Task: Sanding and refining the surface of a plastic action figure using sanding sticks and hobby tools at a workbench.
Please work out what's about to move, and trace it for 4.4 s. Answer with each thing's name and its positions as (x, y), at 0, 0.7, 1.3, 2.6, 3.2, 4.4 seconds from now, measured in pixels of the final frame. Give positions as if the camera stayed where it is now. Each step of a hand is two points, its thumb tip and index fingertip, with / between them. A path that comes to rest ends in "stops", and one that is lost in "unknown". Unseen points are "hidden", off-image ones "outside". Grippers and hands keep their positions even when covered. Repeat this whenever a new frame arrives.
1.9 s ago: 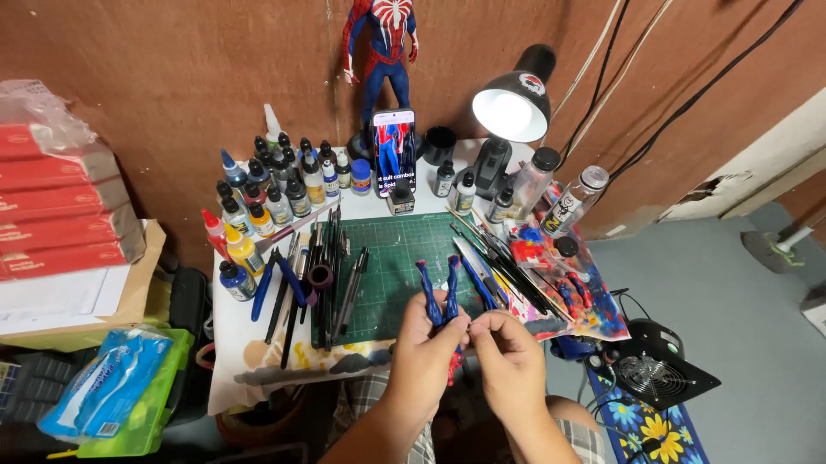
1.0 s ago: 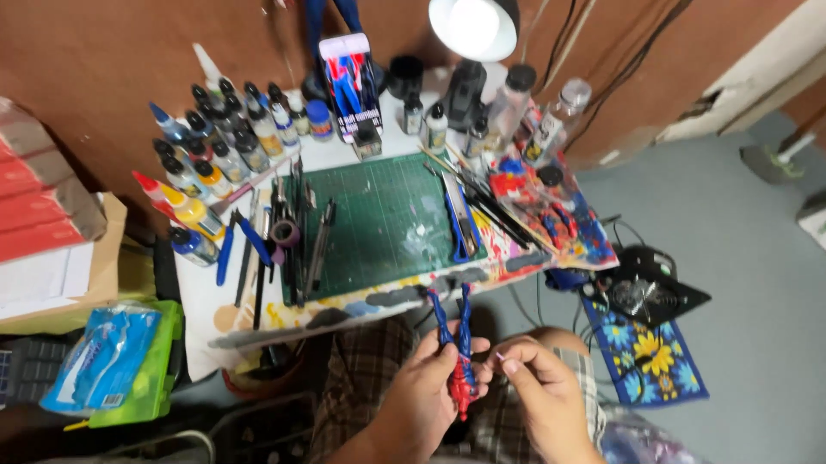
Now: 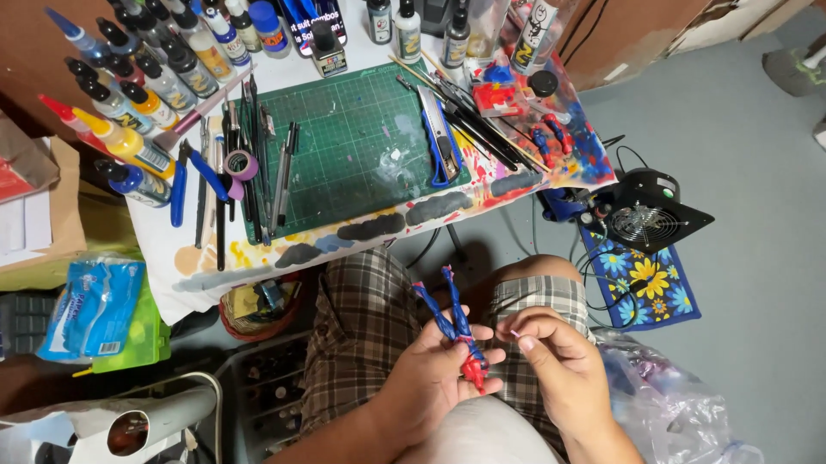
small strip of purple tape: (515, 334) (472, 344) (472, 348) (471, 350) hidden hidden
right hand: (524, 338)/(518, 343) (491, 351)/(483, 357) (488, 354)/(481, 362) stops

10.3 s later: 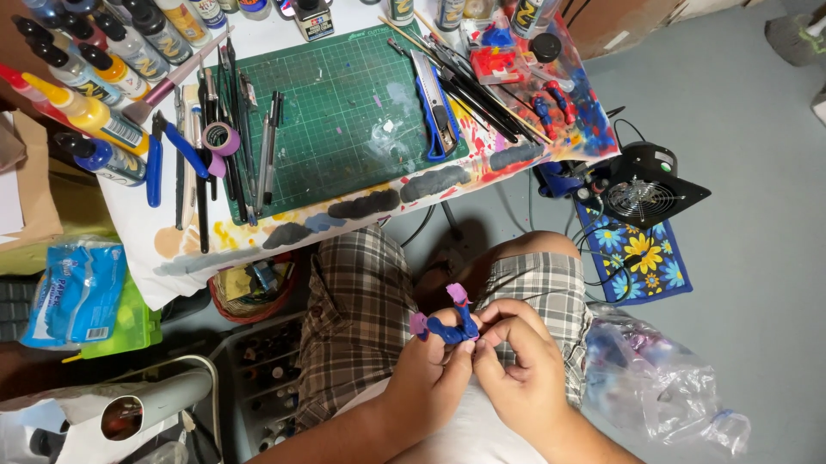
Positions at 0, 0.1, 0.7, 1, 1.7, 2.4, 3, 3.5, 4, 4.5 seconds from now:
red and blue action figure: (457, 331) (457, 331) (457, 328) (462, 329) (468, 332) (470, 329) (452, 322) (444, 334) (423, 308) (308, 186)
left hand: (465, 345)/(479, 325) (465, 344)/(479, 324) (466, 341)/(483, 329) (468, 337)/(479, 332) (469, 345)/(483, 321) (475, 342)/(484, 317) (453, 333)/(466, 314) (430, 346)/(462, 318) (418, 321)/(437, 286) (314, 195)/(321, 159)
right hand: (481, 339)/(484, 349) (481, 339)/(484, 349) (485, 338)/(490, 344) (487, 339)/(494, 336) (487, 337)/(492, 320) (478, 334)/(485, 316) (499, 320)/(490, 306) (496, 321)/(492, 311) (496, 300)/(489, 291) (419, 152)/(446, 114)

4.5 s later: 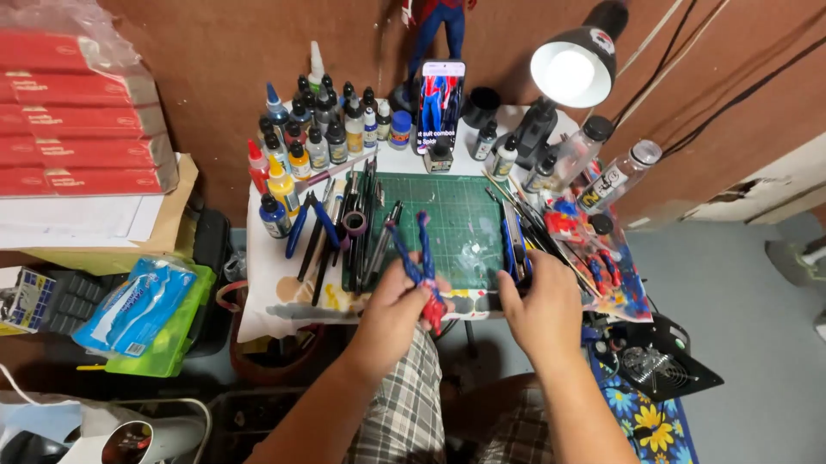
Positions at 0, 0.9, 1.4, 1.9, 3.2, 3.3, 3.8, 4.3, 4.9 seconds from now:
red and blue action figure: (423, 278) (457, 217) (461, 218) (460, 219) (458, 217) (455, 213) (458, 220) (460, 227) (463, 231)
blue utility knife: (512, 242) (507, 259) (506, 259) (508, 259) (510, 257) (510, 254) (520, 254) stops
left hand: (427, 286)/(438, 262) (457, 220)/(465, 219) (463, 220)/(467, 220) (459, 222)/(467, 220) (457, 221)/(467, 212) (456, 220)/(468, 208) (457, 226)/(479, 210) (459, 229)/(475, 213) (461, 241)/(479, 219)
right hand: (503, 275)/(528, 253) (523, 283)/(526, 258) (523, 282)/(525, 257) (526, 282)/(526, 259) (525, 276)/(530, 257) (527, 275)/(533, 255) (537, 281)/(543, 259) (530, 280)/(537, 256) (528, 276)/(536, 253)

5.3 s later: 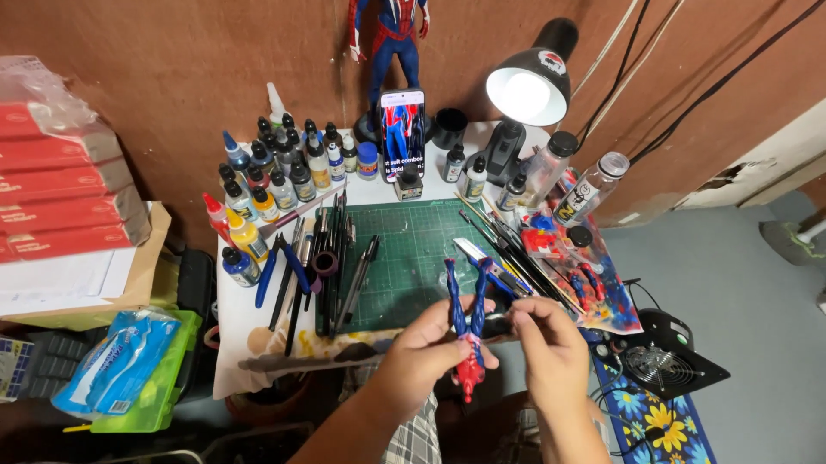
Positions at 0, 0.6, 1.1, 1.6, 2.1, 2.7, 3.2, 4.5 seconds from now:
red and blue action figure: (467, 335) (491, 399) (504, 424) (501, 426) (499, 432) (505, 426) (503, 429) (507, 446)
left hand: (470, 344)/(482, 303) (501, 435)/(506, 359) (511, 461)/(525, 388) outside/(524, 386) outside/(520, 384) (513, 459)/(519, 377) outside/(522, 382) outside/(526, 401)
right hand: (521, 315)/(514, 308) (531, 377)/(517, 369) (542, 394)/(528, 384) (533, 390)/(522, 384) (534, 416)/(526, 413) (527, 431)/(524, 430) (527, 434)/(524, 433) (537, 406)/(535, 416)

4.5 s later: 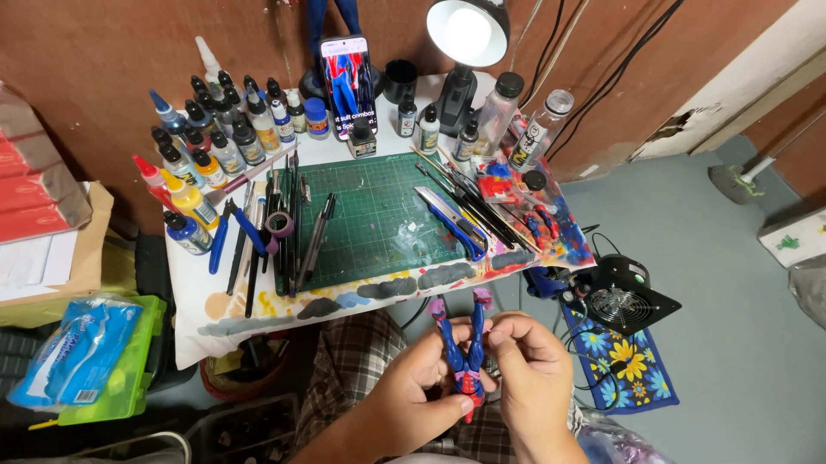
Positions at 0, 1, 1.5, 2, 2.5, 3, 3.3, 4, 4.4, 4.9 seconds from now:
left hand: (471, 397)/(482, 327) (462, 374)/(471, 328) stops
right hand: (495, 333)/(493, 342) (482, 370)/(483, 385) stops

